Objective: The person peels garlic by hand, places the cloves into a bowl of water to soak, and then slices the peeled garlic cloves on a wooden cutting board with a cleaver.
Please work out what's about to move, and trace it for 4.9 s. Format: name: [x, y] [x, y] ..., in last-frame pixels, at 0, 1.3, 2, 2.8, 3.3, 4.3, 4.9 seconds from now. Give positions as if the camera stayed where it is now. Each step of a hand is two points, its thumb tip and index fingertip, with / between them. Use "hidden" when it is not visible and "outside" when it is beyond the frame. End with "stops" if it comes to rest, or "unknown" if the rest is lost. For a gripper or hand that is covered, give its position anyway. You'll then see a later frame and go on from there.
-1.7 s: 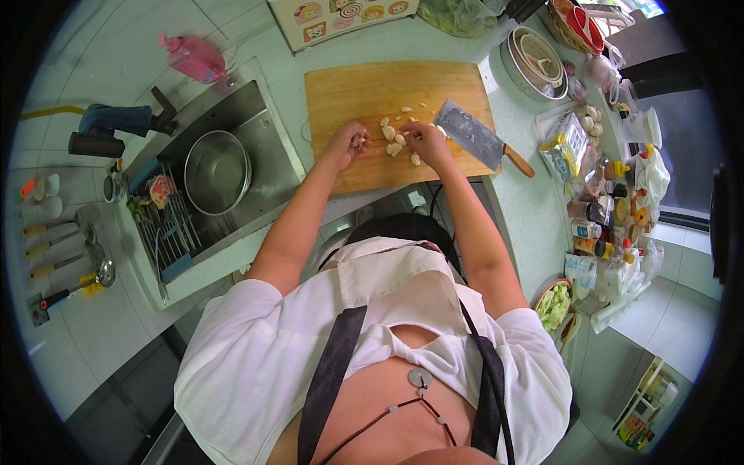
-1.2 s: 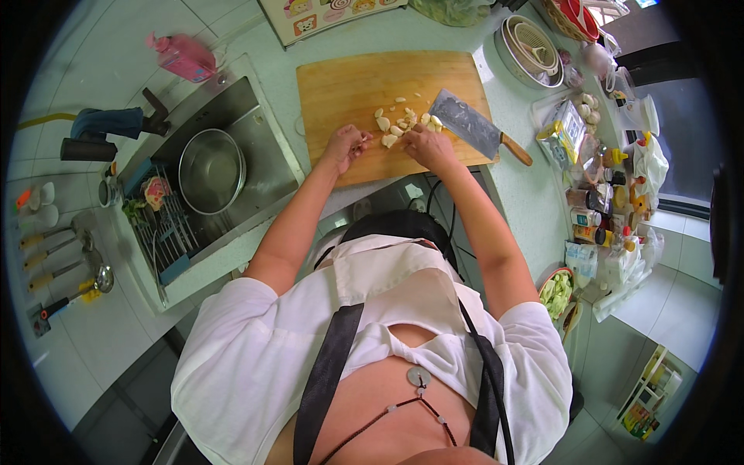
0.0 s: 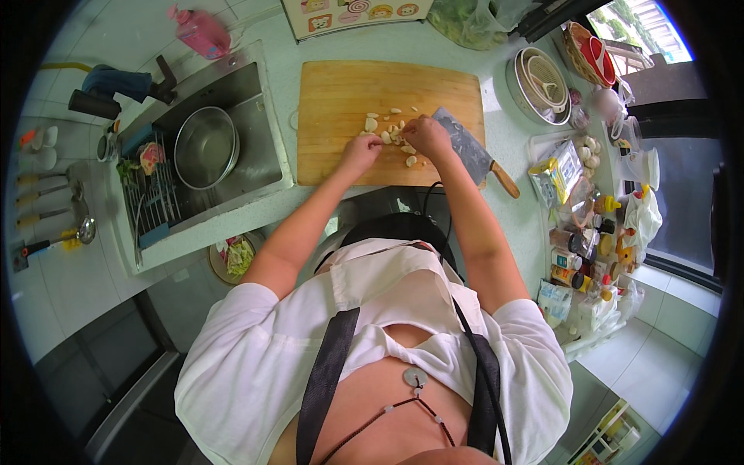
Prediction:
handful of garlic skins: hidden hidden [356, 161] [255, 248] [217, 271] hidden hidden
left hand: [378, 147]/[380, 143] [361, 153]/[360, 149] [353, 143]/[364, 149] [232, 242]/[249, 233] [201, 269]/[213, 259] [214, 259]/[212, 255] [200, 262]/[201, 256]
right hand: [406, 137]/[407, 133] [399, 152]/[398, 151] [399, 154]/[398, 157] [261, 253]/[263, 249] [222, 276]/[223, 272] [218, 273]/[220, 269] [205, 277]/[205, 273]

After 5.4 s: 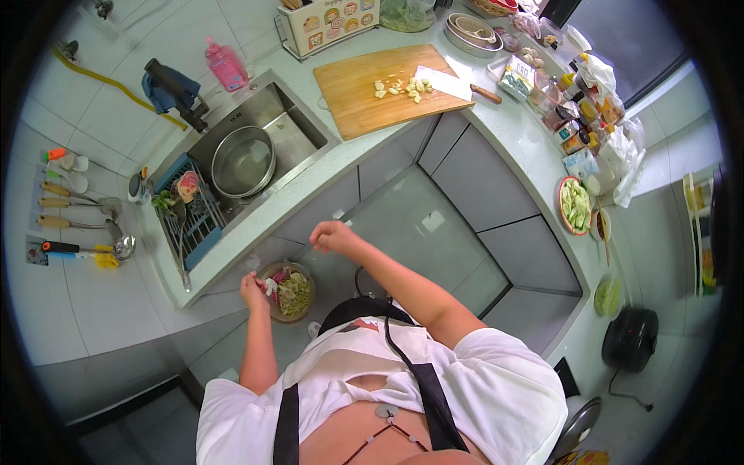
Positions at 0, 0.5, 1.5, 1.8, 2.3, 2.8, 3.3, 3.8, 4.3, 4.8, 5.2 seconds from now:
left hand: [250, 272]/[255, 270] [350, 155]/[353, 153] [375, 103]/[377, 103] [381, 100]/[382, 100] [412, 77]/[410, 74] [408, 75]/[406, 73] [401, 75]/[400, 72] [398, 81]/[398, 78] [393, 102]/[391, 97] [420, 106]/[418, 99] [418, 106]/[417, 102]
right hand: [318, 240]/[312, 239] [414, 140]/[411, 140] [421, 98]/[424, 96] [423, 97]/[424, 96] [419, 76]/[419, 81] [413, 75]/[416, 81] [406, 73]/[411, 81] [404, 78]/[408, 85] [412, 103]/[415, 104] [464, 95]/[463, 86] [474, 102]/[472, 96]

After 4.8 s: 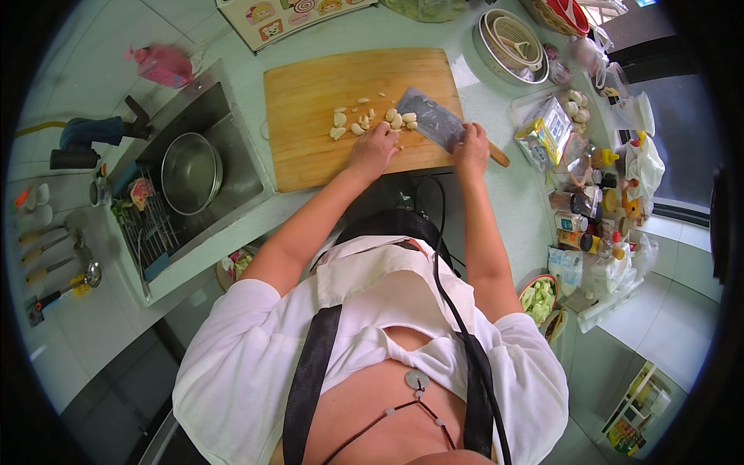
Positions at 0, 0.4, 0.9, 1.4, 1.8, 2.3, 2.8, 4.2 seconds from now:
cleaver with wooden handle: [443, 124] [442, 125] [429, 99] [473, 138] [458, 143] [455, 152] [449, 148] [446, 104]
left hand: [394, 148]/[395, 138] [393, 145]/[393, 138] [388, 144]/[387, 141] [431, 136]/[428, 131] [414, 136]/[416, 123] [400, 134]/[400, 124] [396, 139]/[397, 124] [408, 117]/[407, 116]
right hand: [464, 138]/[467, 125] [476, 145]/[477, 136] [464, 133]/[469, 121] [476, 186]/[481, 167] [465, 189]/[470, 170] [447, 197]/[454, 176] [450, 191]/[451, 170] [450, 144]/[455, 125]

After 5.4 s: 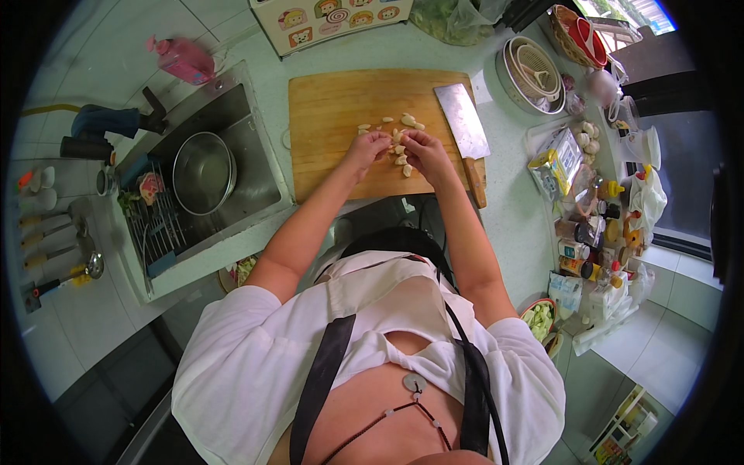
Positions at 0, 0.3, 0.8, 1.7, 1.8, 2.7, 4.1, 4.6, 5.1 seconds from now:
left hand: [389, 140]/[392, 141] [383, 140]/[385, 142] [377, 139]/[378, 141] [372, 151]/[376, 155] [368, 150]/[372, 155] [363, 145]/[366, 149] [370, 121]/[368, 128] [361, 135]/[360, 132] [382, 135]/[382, 131]
right hand: [405, 136]/[404, 138] [399, 139]/[398, 140] [391, 143]/[392, 136] [389, 154]/[389, 151] [392, 155]/[391, 152] [391, 154]/[387, 156] [422, 130]/[423, 118] [404, 130]/[405, 122] [405, 130]/[406, 126]

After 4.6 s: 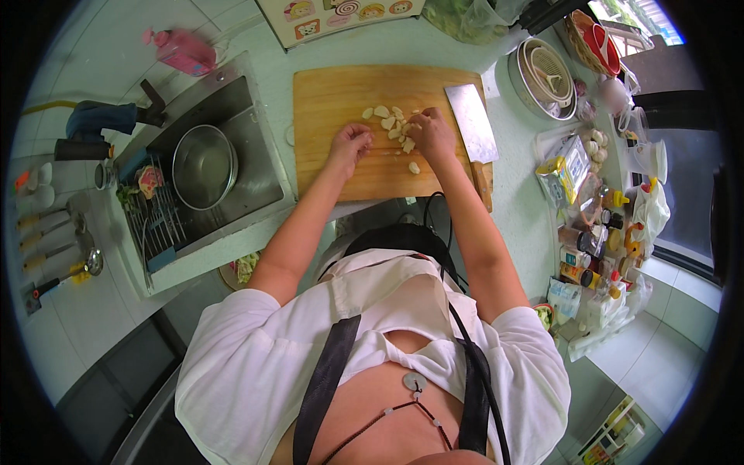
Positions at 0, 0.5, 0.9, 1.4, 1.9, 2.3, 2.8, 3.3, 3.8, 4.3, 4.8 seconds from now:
left hand: [368, 133]/[366, 130] [390, 134]/[389, 130] [395, 133]/[395, 134] [388, 135]/[390, 137] [383, 135]/[386, 136] [390, 134]/[392, 138] [399, 142]/[399, 146] [394, 140]/[397, 144] [398, 141]/[398, 145] [407, 146]/[401, 141] [396, 140]/[395, 142]
right hand: [412, 129]/[413, 121] [413, 129]/[414, 125] [412, 136]/[416, 133] [403, 139]/[402, 141] [409, 145]/[405, 145] [407, 144]/[404, 146] [413, 144]/[410, 148] [411, 145]/[411, 149] [417, 146]/[414, 150] stops

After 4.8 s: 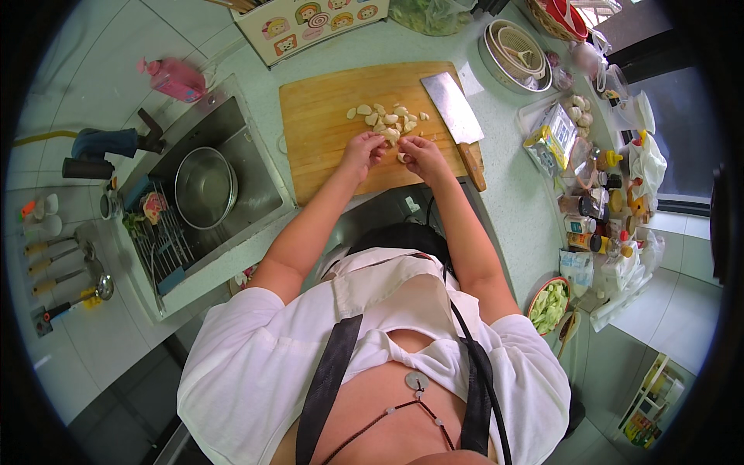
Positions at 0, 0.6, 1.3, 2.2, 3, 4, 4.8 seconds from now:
left hand: [382, 135]/[382, 137] [385, 137]/[381, 139] [368, 120]/[365, 126] [374, 154]/[371, 154] [363, 153]/[368, 152] [365, 124]/[372, 120] [372, 125]/[373, 122]
right hand: [403, 140]/[401, 143] [397, 138]/[398, 131] [419, 144]/[422, 141] [432, 144]/[434, 145] [401, 159]/[407, 150] [417, 125]/[415, 121] [422, 146]/[416, 141]

